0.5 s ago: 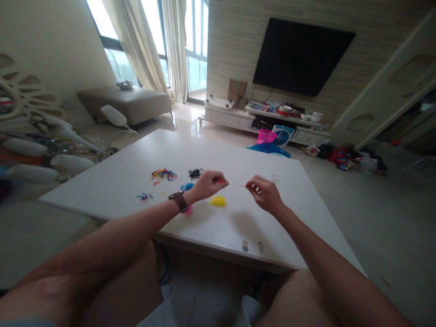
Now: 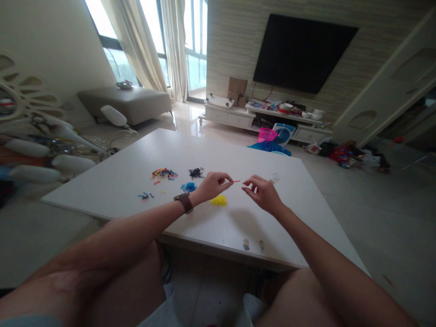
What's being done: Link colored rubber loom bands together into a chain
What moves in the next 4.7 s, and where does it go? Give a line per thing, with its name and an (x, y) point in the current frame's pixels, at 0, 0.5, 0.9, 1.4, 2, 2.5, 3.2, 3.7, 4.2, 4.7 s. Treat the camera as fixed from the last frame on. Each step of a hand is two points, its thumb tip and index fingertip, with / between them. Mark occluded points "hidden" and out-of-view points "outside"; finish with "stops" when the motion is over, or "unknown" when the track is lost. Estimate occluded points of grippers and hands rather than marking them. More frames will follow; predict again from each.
red rubber loom band: (236, 182) (219, 173) hidden hidden hidden hidden hidden hidden hidden hidden
left hand: (231, 182)/(231, 184) (221, 172)/(219, 175) (234, 175)/(240, 188) (237, 185)/(239, 194) (237, 192)/(238, 188) (232, 186)/(231, 189) (234, 189)/(234, 192) (223, 176)/(227, 180) (231, 181)/(232, 186) (230, 180)/(232, 184)
right hand: (244, 188)/(244, 188) (248, 189)/(246, 188) (241, 194)/(238, 195) (239, 198)/(238, 201) (243, 191)/(242, 193) (247, 189)/(248, 192) (244, 190)/(243, 188) (253, 184)/(252, 188) (247, 189)/(244, 184) (245, 187)/(243, 190)

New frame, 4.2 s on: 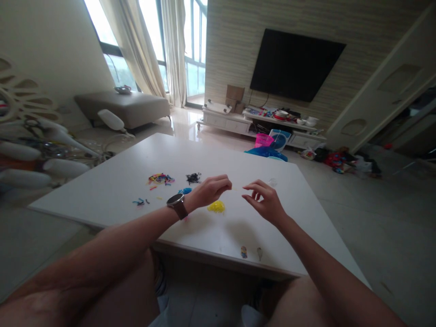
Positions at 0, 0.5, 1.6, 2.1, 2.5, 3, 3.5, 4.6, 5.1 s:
yellow rubber loom band: (234, 189) (236, 190) (236, 192) (241, 187) (246, 188) (234, 193) hidden hidden hidden
left hand: (229, 187)/(230, 192) (228, 187)/(230, 191) (231, 191)/(233, 195) (226, 185)/(229, 189) (228, 189)/(230, 186) (228, 193)/(230, 195) (227, 182)/(234, 192) (235, 201)/(235, 201) (234, 196)/(234, 198)
right hand: (245, 196)/(242, 191) (243, 194)/(241, 197) (240, 199)/(239, 198) (253, 188)/(253, 193) (249, 191)/(249, 194) (240, 197)/(239, 194) (241, 199)/(239, 200) (238, 197)/(239, 199) (239, 198)/(240, 196)

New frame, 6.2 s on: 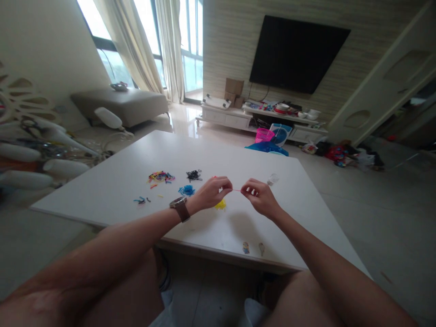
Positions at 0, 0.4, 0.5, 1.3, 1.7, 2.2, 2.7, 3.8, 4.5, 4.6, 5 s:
yellow rubber loom band: hidden hidden hidden hidden hidden hidden (223, 207) (231, 199) (231, 192) (231, 193) (238, 196)
left hand: (230, 189)/(230, 193) (226, 188)/(226, 191) (223, 186)/(223, 189) (177, 195)/(175, 197) (158, 196)/(158, 193) (174, 194)/(172, 195) (221, 206)/(220, 207) (226, 198)/(225, 201) (220, 191)/(219, 194) (220, 192)/(221, 195) (223, 198)/(222, 197)
right hand: (244, 192)/(243, 195) (244, 191)/(245, 195) (244, 191)/(244, 195) (245, 195)/(245, 198) (244, 196)/(245, 200) (241, 199)/(241, 203) (226, 208)/(227, 208) (235, 199)/(235, 203) (242, 194)/(242, 197) (242, 194)/(242, 197) (238, 196)/(238, 201)

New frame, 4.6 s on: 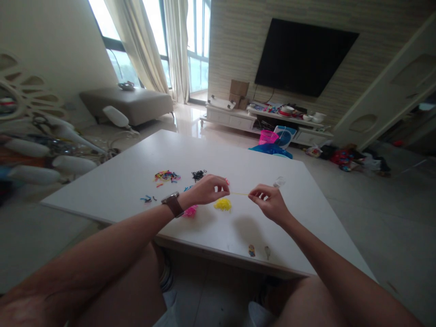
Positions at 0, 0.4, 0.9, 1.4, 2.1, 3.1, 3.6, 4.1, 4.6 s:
left hand: (228, 193)/(228, 196) (230, 198)/(230, 198) (240, 202)/(238, 203) (231, 196)/(230, 199) (237, 201)/(236, 202) (239, 202)/(237, 202) stops
right hand: (249, 195)/(249, 198) (246, 198)/(246, 202) (242, 201)/(242, 205) (245, 199)/(245, 203) (243, 200)/(243, 203) (241, 198)/(244, 200) (244, 198)/(246, 199) (242, 198)/(243, 197) (242, 198)/(242, 199)

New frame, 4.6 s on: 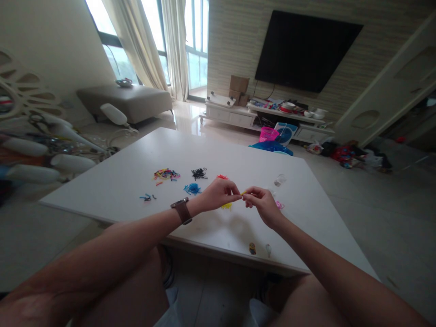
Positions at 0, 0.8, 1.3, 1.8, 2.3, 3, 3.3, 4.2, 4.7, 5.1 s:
yellow rubber loom band: (243, 194) (242, 196) (242, 196) (235, 190) (224, 196) hidden hidden hidden hidden hidden
left hand: (242, 198)/(238, 199) (242, 200)/(238, 200) (241, 197)/(238, 199) (231, 192)/(230, 192) (222, 195)/(222, 196) (165, 172)/(163, 171) (166, 177)/(166, 175) (169, 175)/(167, 173) (168, 177)/(168, 177) (178, 170)/(176, 171)
right hand: (242, 196)/(243, 197) (242, 196)/(243, 198) (242, 196)/(242, 199) (244, 195)/(244, 197) (247, 198)/(245, 199) (256, 192)/(254, 193) (253, 193)/(251, 195) (252, 195)/(251, 197) stops

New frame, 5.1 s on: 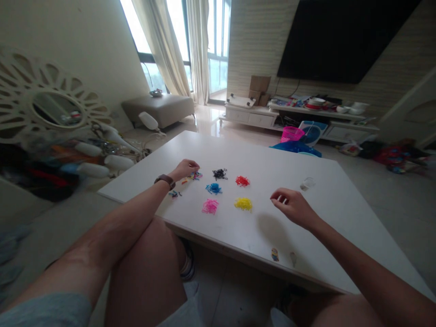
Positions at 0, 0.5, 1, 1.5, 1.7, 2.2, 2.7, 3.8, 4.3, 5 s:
small knotted rubber loom band: hidden (247, 193) (261, 201) (259, 198) (253, 191) (257, 193) (265, 197) (262, 196) stops
left hand: (201, 170)/(200, 171) (250, 194)/(248, 195) (263, 203)/(261, 204) (260, 198)/(259, 199) (253, 194)/(252, 192) (259, 192)/(255, 198) (266, 200)/(262, 200) (260, 196)/(258, 197) (260, 198)/(258, 199) (256, 199)/(256, 200)
right hand: (273, 199)/(272, 203) (263, 203)/(262, 201) (266, 201)/(263, 203) (266, 200)/(265, 202) stops

